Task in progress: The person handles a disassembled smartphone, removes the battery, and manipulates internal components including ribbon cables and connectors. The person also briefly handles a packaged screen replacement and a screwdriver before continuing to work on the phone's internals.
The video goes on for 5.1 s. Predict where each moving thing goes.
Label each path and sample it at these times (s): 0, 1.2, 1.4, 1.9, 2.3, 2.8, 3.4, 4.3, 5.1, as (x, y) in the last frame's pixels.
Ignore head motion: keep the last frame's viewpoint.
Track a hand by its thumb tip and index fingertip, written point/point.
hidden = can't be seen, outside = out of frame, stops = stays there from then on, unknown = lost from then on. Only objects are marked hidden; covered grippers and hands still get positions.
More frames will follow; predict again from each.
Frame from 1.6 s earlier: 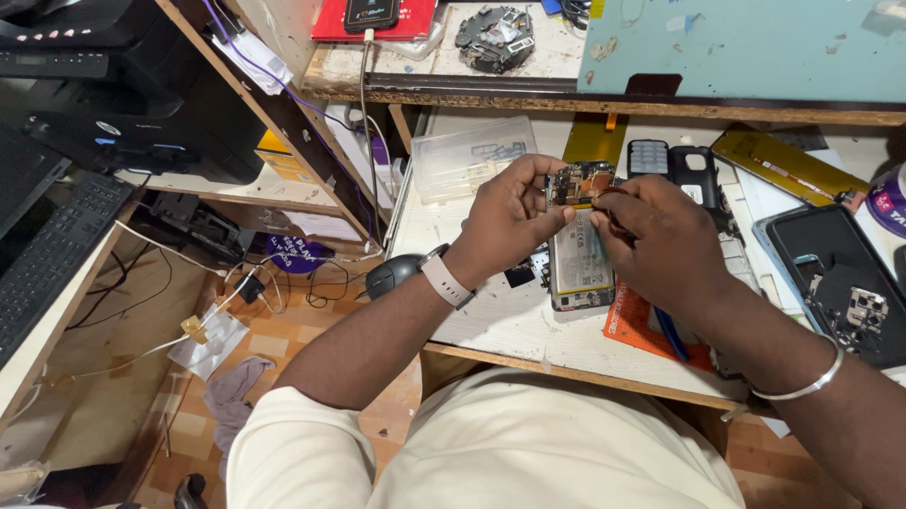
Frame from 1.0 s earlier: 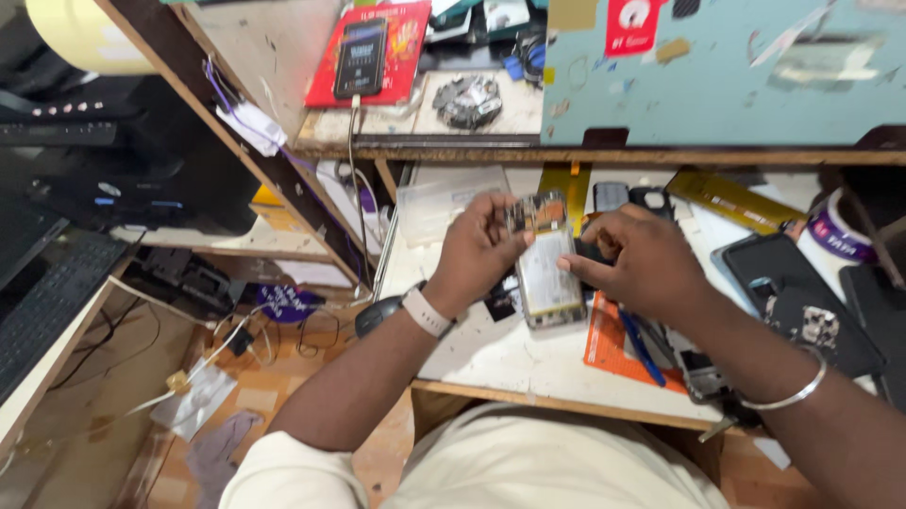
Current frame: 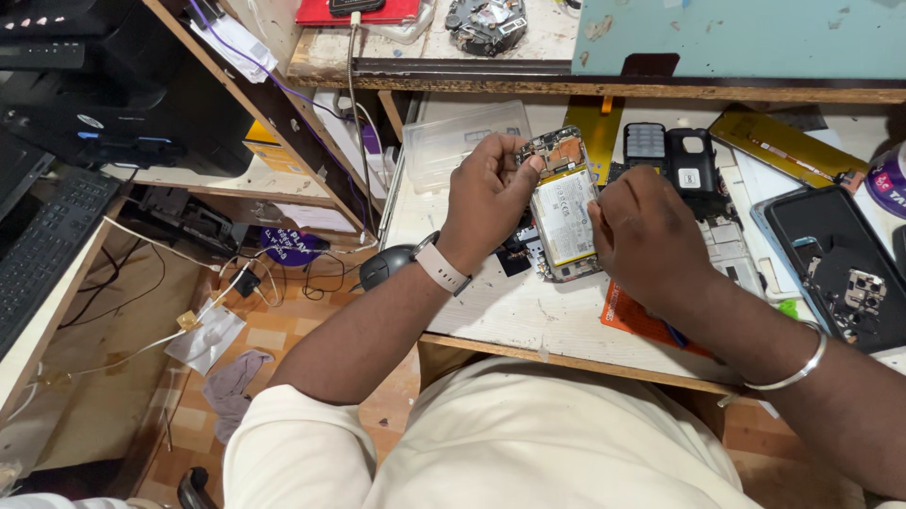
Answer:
opened smartphone chassis: (563, 205) (537, 199) (540, 203) (537, 194) (550, 210) (559, 208) (563, 214) (563, 219) (549, 202)
white phone battery with yellow edges: (568, 218) (609, 213) (636, 245) (628, 264) stops
orange ribbon cable: hidden (676, 183) (678, 203) (633, 182) (630, 173) (626, 161) (610, 190) (588, 209) (570, 205)
left hand: (537, 160)/(529, 154) (505, 137)/(505, 140) (510, 143)/(510, 146) (514, 143)/(505, 127) (528, 153)/(517, 113) (532, 160)/(535, 138) (529, 167)/(545, 163) (559, 182)/(562, 173) (555, 175)/(548, 161)
right hand: (590, 210)/(609, 210) (650, 186)/(654, 201) (654, 210)/(669, 223) (644, 183)/(653, 190) (583, 202)/(578, 201) (628, 170)/(614, 176) (614, 206)/(602, 155) (590, 238)/(578, 180) (601, 210)/(591, 189)

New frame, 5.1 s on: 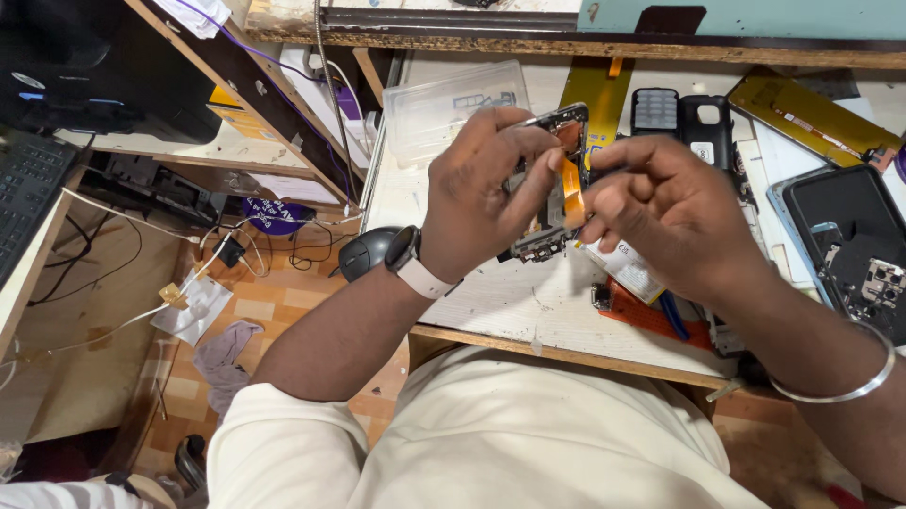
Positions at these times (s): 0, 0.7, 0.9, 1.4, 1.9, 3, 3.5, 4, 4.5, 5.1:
opened smartphone chassis: (548, 187) (541, 178) (538, 173) (540, 172) (538, 169) (558, 186) (574, 196) (583, 200) (593, 205) (595, 218)
orange ribbon cable: (572, 189) (569, 181) (566, 178) (566, 172) (565, 173) (681, 161) (633, 237) (640, 238) (644, 230) (603, 206)
left hand: (556, 155)/(549, 139) (539, 135)/(531, 128) (532, 131)/(527, 122) (527, 129)/(524, 121) (526, 123)/(523, 116) (533, 147)/(545, 133) (559, 168)/(555, 131) (579, 205)/(558, 139) (582, 215)/(567, 148) (575, 210)/(567, 148)
right hand: (606, 196)/(595, 170) (589, 242)/(577, 201) (591, 242)/(578, 199) (596, 224)/(586, 203) (595, 233)/(586, 202) (692, 153)/(697, 119) (594, 189)/(595, 188) (603, 199)/(611, 200) (609, 201)/(627, 179) (603, 207)/(604, 196)

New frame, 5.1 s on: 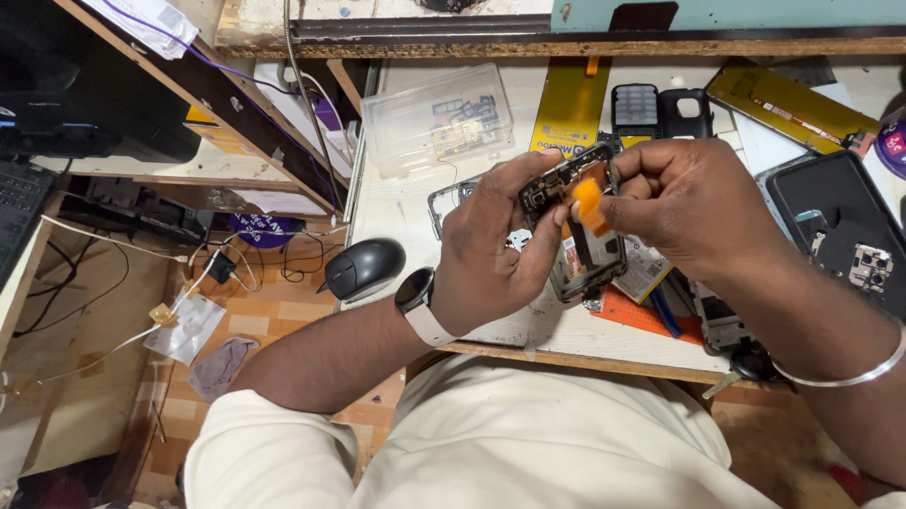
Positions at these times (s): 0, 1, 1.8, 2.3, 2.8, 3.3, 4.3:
orange ribbon cable: (589, 206) (595, 208) (594, 225) (571, 195) (571, 203) (590, 257) (585, 260)
left hand: (560, 214)/(548, 152) (564, 208)/(557, 150) (560, 202)/(532, 132) (562, 205)/(532, 129) (554, 209)/(532, 126) (594, 244)/(547, 114) (574, 219)/(539, 117)
right hand: (588, 207)/(589, 196) (600, 210)/(591, 201) (571, 216)/(562, 201) (583, 206)/(574, 200) (586, 201)/(582, 197) (578, 203)/(575, 196) (579, 200)/(567, 193)

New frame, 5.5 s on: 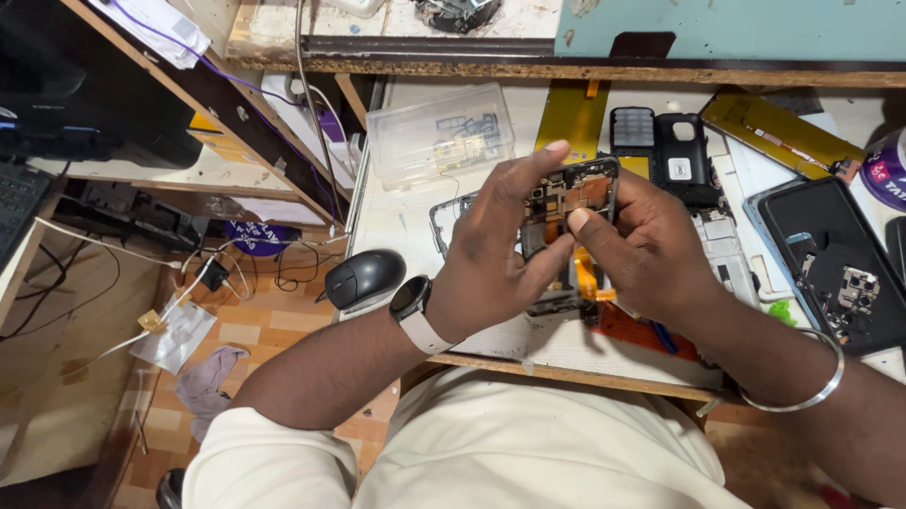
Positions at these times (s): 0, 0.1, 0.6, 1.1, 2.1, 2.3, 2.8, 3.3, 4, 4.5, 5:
opened smartphone chassis: (569, 230) (565, 231) (565, 227) (565, 230) (569, 227) (569, 226) (567, 228) (549, 234) (537, 219) (536, 221) (525, 218)
orange ribbon cable: (585, 273) (576, 267) (579, 260) (583, 250) (591, 242) (579, 241) (581, 233) (557, 181) (537, 157) stops
left hand: (573, 242)/(552, 150) (569, 238)/(552, 143) (568, 234)/(557, 148) (564, 219)/(553, 150) (559, 229)/(555, 154) (559, 231)/(556, 155) (560, 222)/(555, 139) (550, 187)/(544, 134) (526, 162)/(517, 120) (528, 172)/(522, 125) (532, 175)/(523, 128)
right hand: (579, 220)/(564, 208) (579, 220)/(563, 203) (580, 216)/(562, 206) (577, 226)/(564, 211) (586, 215)/(568, 210) (585, 214)/(569, 209) (583, 210)/(566, 204) (600, 203)/(587, 190) (637, 428)/(621, 424) (706, 478)/(692, 463) (530, 237)/(542, 185)

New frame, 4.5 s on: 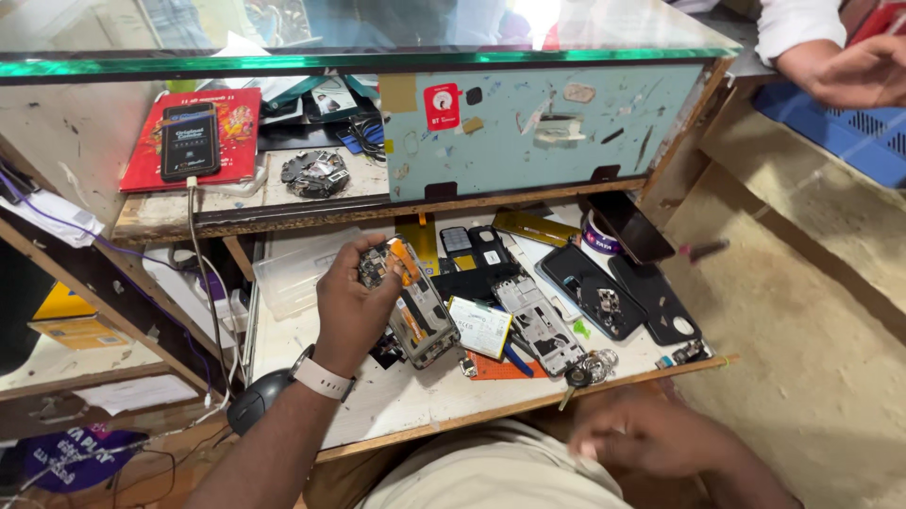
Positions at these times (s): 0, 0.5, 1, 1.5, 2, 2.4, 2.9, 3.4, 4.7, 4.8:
orange ribbon cable: (403, 262) (403, 257) (408, 269) (413, 282) (408, 286) (408, 284) (408, 293) stops
right hand: (580, 444)/(572, 444) (409, 309)/(407, 272) (413, 323)/(413, 295) (421, 297)/(412, 271) (421, 296)/(408, 275) (425, 287)/(413, 267) (423, 291)/(404, 271) (424, 297)/(407, 275) (417, 293)/(409, 276) (417, 293)/(409, 276)

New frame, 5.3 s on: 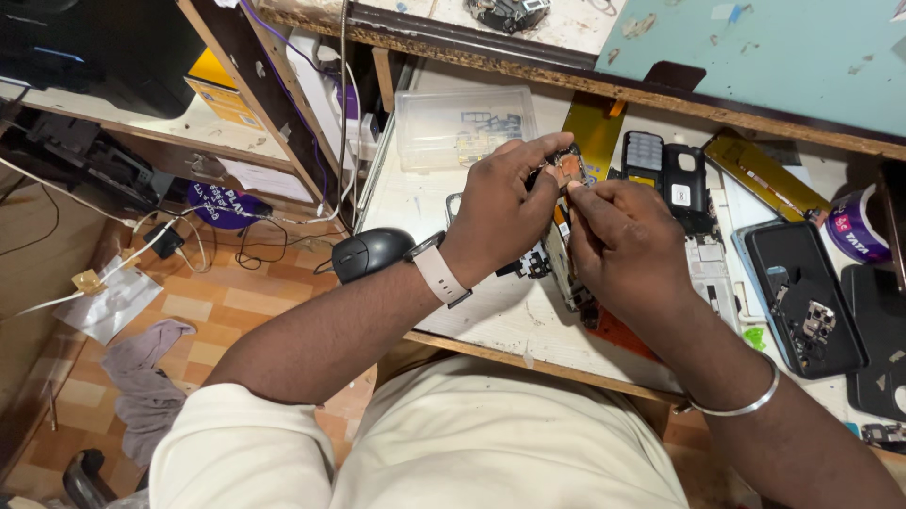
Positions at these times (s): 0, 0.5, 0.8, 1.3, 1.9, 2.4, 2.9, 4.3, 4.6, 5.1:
opened smartphone chassis: (566, 229) (567, 229) (565, 228) (566, 232) (563, 230) (559, 224) (552, 210) (489, 128) stops
orange ribbon cable: (559, 215) (559, 216) (558, 216) (559, 219) (558, 212) (568, 211) (563, 220) (508, 127) (504, 128) (507, 138)
left hand: (547, 174)/(564, 134) (549, 174)/(567, 137) (549, 175)/(568, 136) (549, 177)/(567, 139) (546, 169)/(567, 140) (558, 178)/(561, 131) (557, 171)/(556, 116) (497, 113)/(491, 93) (480, 105)/(485, 99) (489, 115)/(491, 106)
right hand: (573, 214)/(571, 187) (574, 226)/(566, 196) (574, 226)/(565, 195) (576, 229)/(567, 196) (563, 232)/(575, 193) (588, 211)/(575, 190) (566, 245)/(552, 224) (643, 207)/(664, 180) (629, 252)/(643, 221) (594, 341)/(593, 325)

